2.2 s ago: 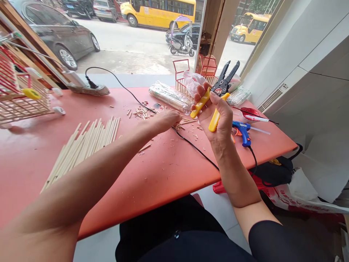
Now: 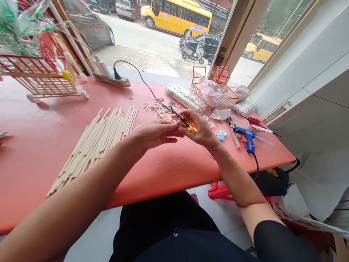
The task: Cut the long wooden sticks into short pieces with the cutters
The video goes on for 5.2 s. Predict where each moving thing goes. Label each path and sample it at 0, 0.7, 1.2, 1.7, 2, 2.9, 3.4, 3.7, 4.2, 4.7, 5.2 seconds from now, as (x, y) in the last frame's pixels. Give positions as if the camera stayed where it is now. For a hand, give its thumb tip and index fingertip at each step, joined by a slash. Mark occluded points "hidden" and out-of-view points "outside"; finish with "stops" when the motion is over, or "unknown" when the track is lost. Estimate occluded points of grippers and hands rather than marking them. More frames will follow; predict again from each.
yellow-handled cutters: (188, 125) (189, 124) (194, 119) (208, 106) (221, 102) (220, 103) (198, 112) (198, 114) (196, 114) (197, 111) (194, 114)
thin wooden stick: (198, 123) (198, 123) (198, 123) (198, 123) (198, 123) (197, 111) (186, 126) (185, 130) (186, 129) (182, 120) (180, 115)
left hand: (185, 124)/(183, 127) (185, 121)/(183, 125) (185, 120)/(182, 126) (168, 107)/(167, 107) (190, 116)/(189, 118) (192, 118)/(190, 119) (192, 133)/(183, 133) (188, 132)/(183, 137) (192, 135)/(188, 139) (189, 131)/(183, 134) (185, 126)/(182, 131)
right hand: (176, 130)/(177, 117) (178, 128)/(178, 115) (182, 121)/(183, 110) (197, 108)/(198, 99) (212, 98)/(211, 94) (210, 100)/(210, 94) (186, 117)/(190, 110) (186, 118)/(190, 111) (183, 120)/(188, 113) (186, 111)/(188, 110) (181, 117)/(185, 112)

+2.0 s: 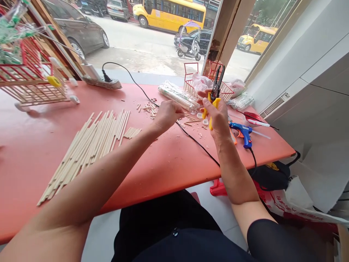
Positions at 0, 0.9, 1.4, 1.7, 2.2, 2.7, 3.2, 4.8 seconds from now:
yellow-handled cutters: (213, 98) (213, 99) (190, 110) (191, 112) (188, 112) (188, 109) (185, 112) (186, 112)
thin wooden stick: (192, 121) (190, 108) (177, 125) (176, 129) (177, 128) (171, 119) (169, 113) (167, 125)
left hand: (183, 115)/(182, 117) (186, 116)/(183, 117) (184, 131)/(175, 132) (180, 131)/(176, 136) (183, 134)/(182, 138) (179, 130)/(175, 133) (176, 125)/(174, 130) (168, 134)/(167, 138)
right hand: (202, 94)/(203, 90) (201, 96)/(202, 90) (177, 115)/(182, 108) (178, 117)/(182, 109) (174, 119)/(179, 111) (176, 109)/(180, 109) (171, 116)/(177, 111) (171, 116)/(178, 109)

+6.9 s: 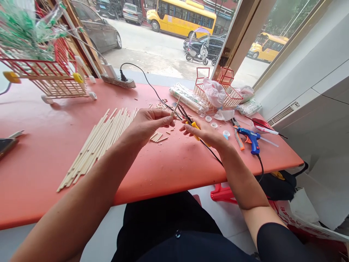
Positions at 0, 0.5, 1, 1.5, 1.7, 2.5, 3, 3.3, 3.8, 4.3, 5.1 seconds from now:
yellow-handled cutters: (191, 123) (188, 129) stops
thin wooden stick: (176, 108) (182, 116) (180, 118) (181, 119) (181, 119) (180, 122) (181, 121) stops
small wooden stick piece: (172, 115) (177, 122) (176, 125) (176, 125) (176, 125) (175, 128) (176, 127) stops
left hand: (181, 118)/(176, 119) (184, 126)/(178, 128) (182, 130)/(177, 130) (181, 131)/(178, 130) (181, 130)/(178, 130) (179, 131)/(176, 130) (179, 132)/(177, 132) (180, 131)/(178, 131) (180, 131)/(179, 130) stops
right hand: (182, 124)/(181, 125) (180, 135)/(178, 131) (179, 136)/(179, 133) (178, 136)/(178, 134) (178, 136)/(178, 133) (178, 138)/(179, 136) (179, 136)/(179, 136) (179, 136)/(179, 135) (180, 137)/(179, 134) (180, 136)/(179, 133) (178, 135)/(186, 137)

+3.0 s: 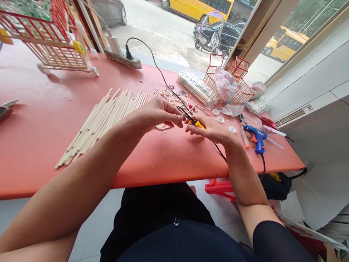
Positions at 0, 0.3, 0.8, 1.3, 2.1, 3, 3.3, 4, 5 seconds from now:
yellow-handled cutters: (194, 122) (195, 122) (196, 122) (195, 121) (193, 121) (192, 122) (191, 123) (197, 116) (197, 115)
left hand: (187, 122)/(185, 121) (188, 121)/(186, 121) (188, 120)/(186, 120) (191, 120)/(187, 120) (191, 120)/(186, 119) (189, 119)/(184, 118) (189, 120)/(183, 118) (192, 120)/(184, 120) (156, 116)/(156, 117)
right hand: (185, 127)/(185, 126) (186, 126)/(185, 125) (187, 127)/(185, 125) (187, 126)/(185, 124) (185, 125)/(192, 128) (184, 124)/(194, 129) (183, 123)/(192, 129) (187, 116)/(198, 123) (188, 115)/(197, 122)

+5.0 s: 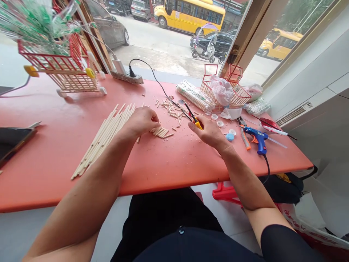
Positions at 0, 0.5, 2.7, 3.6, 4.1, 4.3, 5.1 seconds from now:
yellow-handled cutters: (195, 122) (222, 104) (260, 99) (201, 117) stops
thin wooden stick: (201, 116) (201, 116) hidden (191, 132) (193, 130) (192, 130) (183, 113)
small wooden stick piece: hidden hidden hidden (189, 134) (190, 135) (190, 136) (179, 120)
left hand: (157, 126)/(157, 126) (161, 112)/(161, 114) (194, 111)/(197, 113) (198, 139)/(192, 138) (198, 135)/(195, 135) (198, 135)/(195, 136) (186, 126)/(182, 126)
right hand: (187, 122)/(196, 127) (213, 99)/(206, 109) (275, 88)/(238, 91) (185, 120)/(192, 123) (188, 115)/(194, 121) (188, 116)/(193, 121) (193, 114)/(197, 124)

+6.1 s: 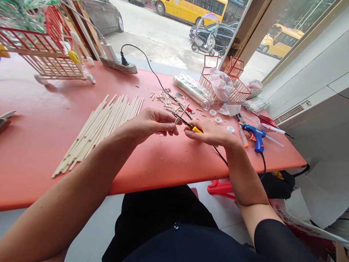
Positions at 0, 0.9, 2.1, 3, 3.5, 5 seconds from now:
left hand: (182, 129)/(179, 129) (180, 130)/(178, 128) (179, 129)/(178, 127) (179, 129)/(177, 127) (183, 122)/(175, 125) (183, 116)/(181, 121)
right hand: (181, 133)/(190, 136) (182, 133)/(191, 136) (180, 132)/(188, 135) (179, 132)/(189, 135) (178, 129)/(183, 131) (182, 131)/(182, 128)

